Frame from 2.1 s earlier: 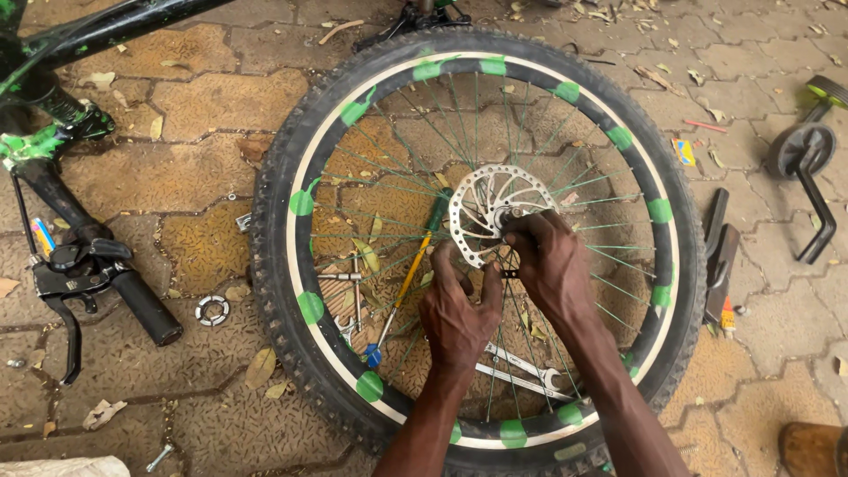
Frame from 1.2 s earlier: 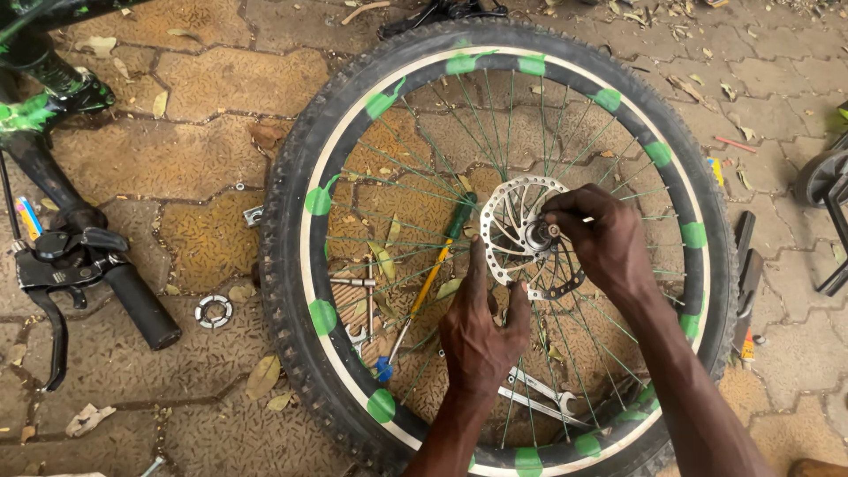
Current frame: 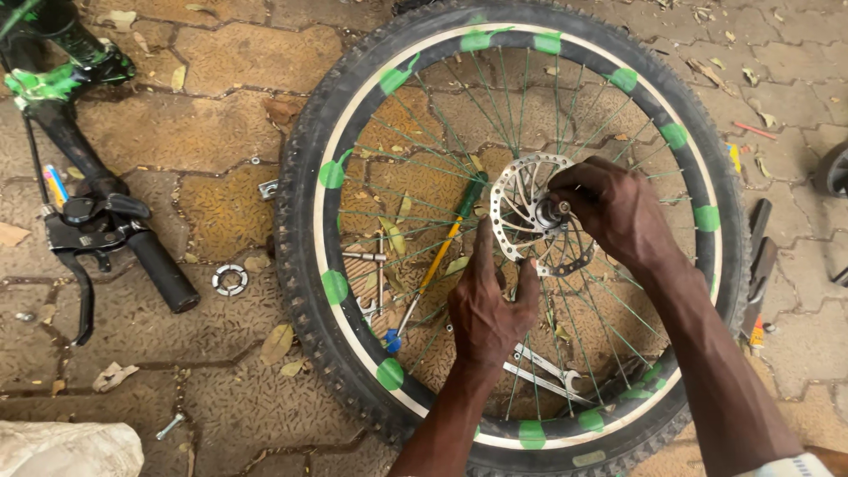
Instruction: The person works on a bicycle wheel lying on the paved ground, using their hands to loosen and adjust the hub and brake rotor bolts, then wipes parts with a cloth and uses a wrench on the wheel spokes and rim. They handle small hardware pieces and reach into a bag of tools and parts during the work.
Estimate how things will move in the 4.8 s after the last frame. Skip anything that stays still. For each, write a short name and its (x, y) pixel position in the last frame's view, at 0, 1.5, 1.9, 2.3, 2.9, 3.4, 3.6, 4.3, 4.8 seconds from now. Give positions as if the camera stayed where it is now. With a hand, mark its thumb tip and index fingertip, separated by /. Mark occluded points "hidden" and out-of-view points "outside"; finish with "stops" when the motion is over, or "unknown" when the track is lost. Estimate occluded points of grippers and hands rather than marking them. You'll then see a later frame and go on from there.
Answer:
right hand: (561, 196)/(555, 192) (575, 236)/(574, 230) (558, 241)/(554, 234) (548, 233)/(547, 225) (549, 236)/(548, 226) (546, 233)/(549, 226) (541, 235)/(548, 230) (582, 231)/(584, 227) (557, 222)/(571, 229)

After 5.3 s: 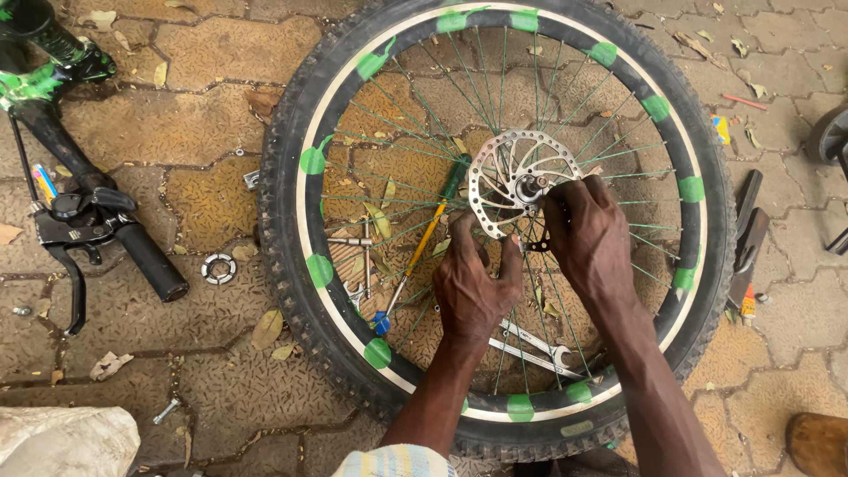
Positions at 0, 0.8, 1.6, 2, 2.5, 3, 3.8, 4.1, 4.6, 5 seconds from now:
white woven plastic bag: (66, 444) (66, 444) (66, 444) (66, 444) (66, 444) (66, 444) (66, 444) (22, 448) outside outside
left hand: (509, 238)/(475, 217) (508, 236)/(477, 221) (506, 234)/(467, 208) (508, 233)/(475, 217) (510, 233)/(478, 219) (507, 232)/(478, 214) (194, 310)/(175, 283) outside outside outside
right hand: (543, 201)/(556, 204) (542, 204)/(553, 201) (542, 200)/(558, 203) (545, 201)/(554, 201) (545, 201)/(555, 202) (547, 207)/(556, 200) (314, 377)/(314, 368) (275, 383)/(280, 364) outside (52, 438)/(7, 424)

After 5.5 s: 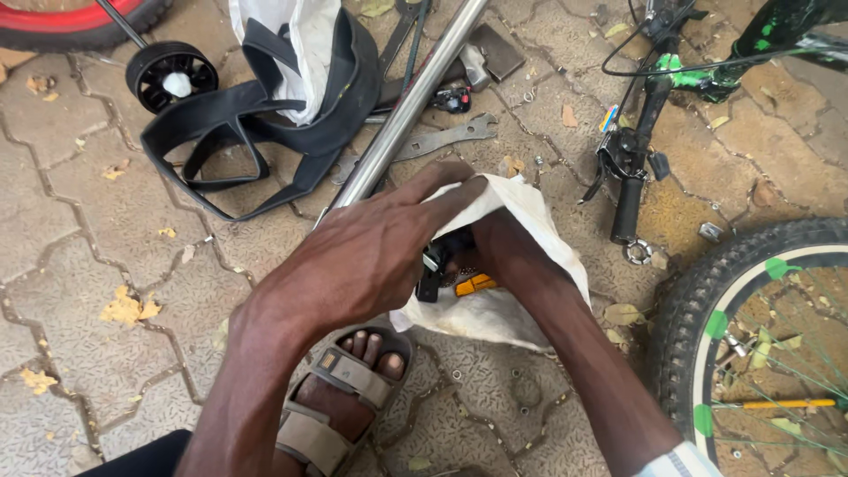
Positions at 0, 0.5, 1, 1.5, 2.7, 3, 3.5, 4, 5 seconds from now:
white woven plastic bag: (490, 262) (491, 273) (494, 274) (508, 294) (517, 297) (511, 289) (499, 288) (491, 288) (490, 287)
left hand: (390, 243)/(475, 196) (412, 281)/(490, 225) (418, 286)/(493, 226) (437, 285)/(509, 241) (457, 294)/(516, 253) (437, 286)/(502, 244) (423, 309)/(479, 255) (397, 305)/(458, 267) (409, 307)/(477, 262)
right hand: (463, 251)/(459, 229) (486, 299)/(484, 280) (486, 256)/(462, 234) (520, 249)/(509, 227) (497, 248)/(490, 249) (472, 249)/(473, 225) (465, 258)/(466, 232) (446, 267)/(431, 249) (453, 260)/(437, 232)

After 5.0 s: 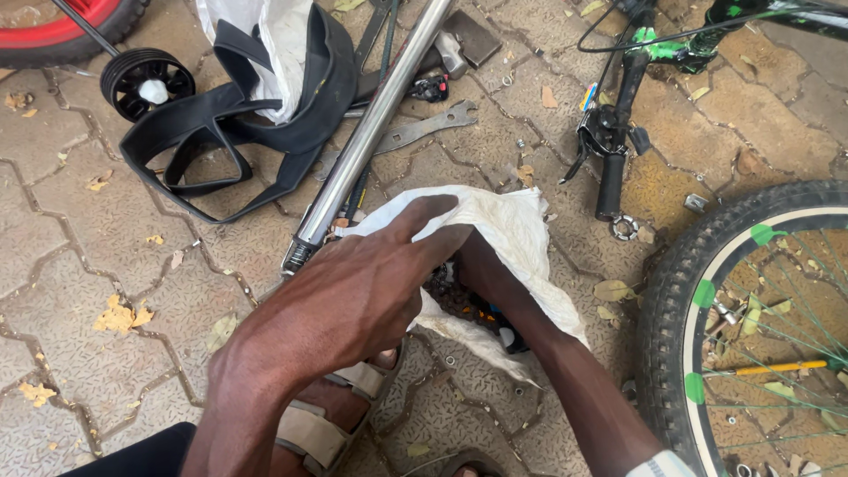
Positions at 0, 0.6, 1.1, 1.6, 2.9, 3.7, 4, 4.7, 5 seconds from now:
white woven plastic bag: (480, 272) (484, 272) (484, 274) (481, 274) (483, 277) (480, 276) (479, 274) (460, 260) (460, 260)
left hand: (392, 292)/(458, 244) (397, 302)/(454, 245) (385, 326)/(445, 252) (377, 323)/(454, 241) (402, 309)/(464, 249) (416, 301)/(477, 245) (440, 272)/(447, 230) (573, 266)/(611, 228) (835, 361)/(831, 346)
right hand: (441, 247)/(424, 220) (437, 237)/(423, 210) (422, 235)/(411, 232) (416, 236)/(417, 236) (446, 237)/(437, 228) (430, 240)/(434, 240) (426, 250)/(429, 249) (503, 378)/(492, 362) outside/(651, 466)

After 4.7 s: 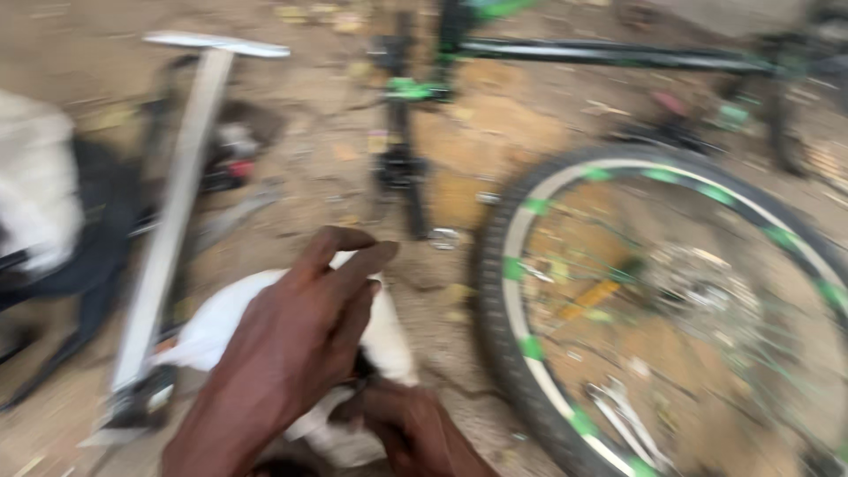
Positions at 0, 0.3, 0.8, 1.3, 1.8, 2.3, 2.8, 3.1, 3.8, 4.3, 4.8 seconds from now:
left hand: (366, 300)/(385, 257) (580, 286)/(578, 275) (658, 299)/(634, 280) (660, 315)/(635, 314) (658, 312)/(634, 319) (655, 309)/(635, 316) (655, 310)/(633, 312) (657, 320)/(636, 323) (644, 321)/(629, 338) (648, 320)/(628, 342) (655, 317)/(633, 338)
right hand: (369, 417)/(353, 408) (525, 441)/(515, 425) (675, 449)/(666, 435) (707, 337)/(711, 327) (696, 335)/(699, 323) (697, 327)/(696, 314) (695, 321)/(696, 311) (696, 323)/(699, 315) (693, 328)/(698, 319) (691, 327)/(698, 324) (689, 324)/(696, 330)

